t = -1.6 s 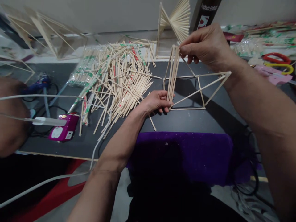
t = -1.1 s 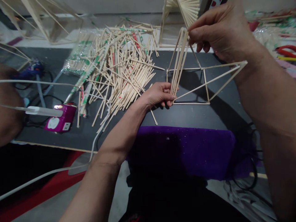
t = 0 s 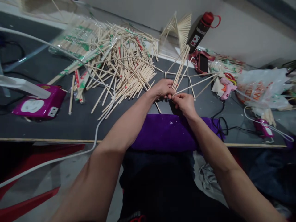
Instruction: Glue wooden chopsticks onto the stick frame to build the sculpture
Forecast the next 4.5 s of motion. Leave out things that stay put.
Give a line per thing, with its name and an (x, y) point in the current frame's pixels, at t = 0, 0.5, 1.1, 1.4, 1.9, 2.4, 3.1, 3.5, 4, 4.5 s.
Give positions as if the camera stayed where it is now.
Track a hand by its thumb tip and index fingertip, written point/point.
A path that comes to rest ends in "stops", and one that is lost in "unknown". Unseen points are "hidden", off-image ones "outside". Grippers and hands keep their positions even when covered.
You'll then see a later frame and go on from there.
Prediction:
wooden chopstick: (183, 75) (185, 75) (157, 102) (163, 131) (175, 125) (177, 124) (175, 121) (181, 122) (184, 121) (184, 121)
left hand: (176, 93)/(178, 88) (177, 92)/(177, 90) (180, 97)/(177, 103) (185, 113)/(183, 114) (197, 114)/(194, 110) (196, 116)/(194, 113) (195, 114)/(191, 114) (197, 114)/(190, 115) (198, 116)/(192, 118) (198, 116)/(192, 118)
right hand: (171, 96)/(172, 100) (175, 95)/(174, 98) (183, 99)/(181, 101) (188, 111)/(183, 111) (198, 110)/(189, 105) (200, 111)/(194, 110) (200, 107)/(193, 105) (239, 80)/(236, 79) (221, 94)/(221, 98) (222, 97)/(221, 100)

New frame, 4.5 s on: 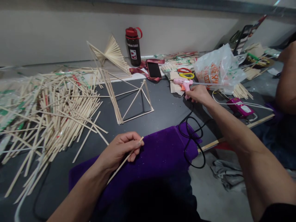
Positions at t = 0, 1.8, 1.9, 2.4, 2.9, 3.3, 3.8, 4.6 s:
wooden chopstick: (125, 160) (116, 164) (113, 161) (76, 133) (86, 130) (96, 130) (103, 127) (103, 131)
scissors with yellow and red handles: (184, 73) (194, 30) (184, 34) (140, 123) (136, 127) (139, 128) (142, 124) (141, 125)
left hand: (145, 142)/(142, 146) (136, 138)/(134, 140) (129, 137)/(128, 136) (80, 132)/(86, 131) (93, 129)/(96, 131) (104, 130)/(105, 136) (109, 128)/(110, 135) (114, 129)/(116, 134)
right hand: (187, 95)/(188, 98) (179, 58)/(178, 52) (173, 65)/(172, 55) (140, 146)/(146, 128) (132, 145)/(141, 126) (135, 143)/(145, 130) (145, 134)/(146, 128) (137, 140)/(146, 127)

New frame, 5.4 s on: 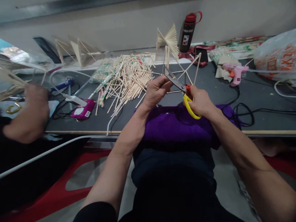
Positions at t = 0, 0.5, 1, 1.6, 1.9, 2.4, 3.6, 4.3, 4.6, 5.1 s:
right hand: (185, 102)/(187, 96) (180, 100)/(186, 93) (179, 102)/(186, 94) (186, 102)/(186, 96) (184, 100)/(187, 94) (179, 102)/(187, 95) (179, 101)/(185, 92) (180, 101)/(185, 95) (184, 102)/(185, 95) (180, 101)/(186, 94)

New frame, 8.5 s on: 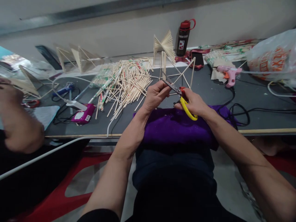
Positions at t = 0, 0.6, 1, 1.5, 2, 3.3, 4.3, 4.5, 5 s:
wooden chopstick: (166, 84) (165, 85) (165, 85) (166, 87) (166, 87) (169, 89) (167, 94) (168, 98) (170, 98)
scissors with yellow and red handles: (180, 94) (181, 94) (180, 93) (180, 93) (181, 94) (177, 92) (234, 36) (224, 44) (218, 56)
left hand: (172, 86)/(170, 91) (172, 87)/(170, 90) (172, 88)/(169, 89) (172, 87)/(168, 96) (172, 87)/(168, 97) (180, 92)/(178, 85) (175, 95)/(174, 92) (175, 98)/(176, 94) (177, 99)/(179, 96)
right hand: (175, 106)/(181, 97) (181, 104)/(182, 98) (180, 104)/(182, 97) (176, 106)/(184, 99) (180, 105)/(182, 98) (173, 103)/(177, 91) (233, 52)/(239, 43) (221, 54)/(228, 48) (221, 61)/(223, 57)

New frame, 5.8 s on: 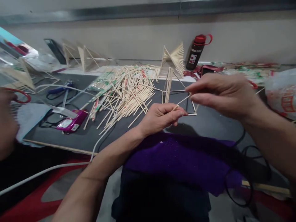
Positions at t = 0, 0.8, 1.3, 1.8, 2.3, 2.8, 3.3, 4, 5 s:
wooden chopstick: (180, 103) (181, 86) (180, 84) (176, 88) (175, 87) (174, 89) (173, 87) stops
left hand: (188, 111)/(187, 118) (166, 88)/(168, 89) (169, 103)/(172, 97) (170, 106)/(173, 101) (171, 108)/(172, 104) stops
right hand: (191, 98)/(187, 95) (188, 64)/(187, 70) (184, 62)/(185, 64) (179, 68)/(181, 68) (178, 68)/(180, 70) (177, 70)/(178, 72) (177, 71)/(174, 71) (176, 72)/(173, 72) (177, 73)/(174, 73)

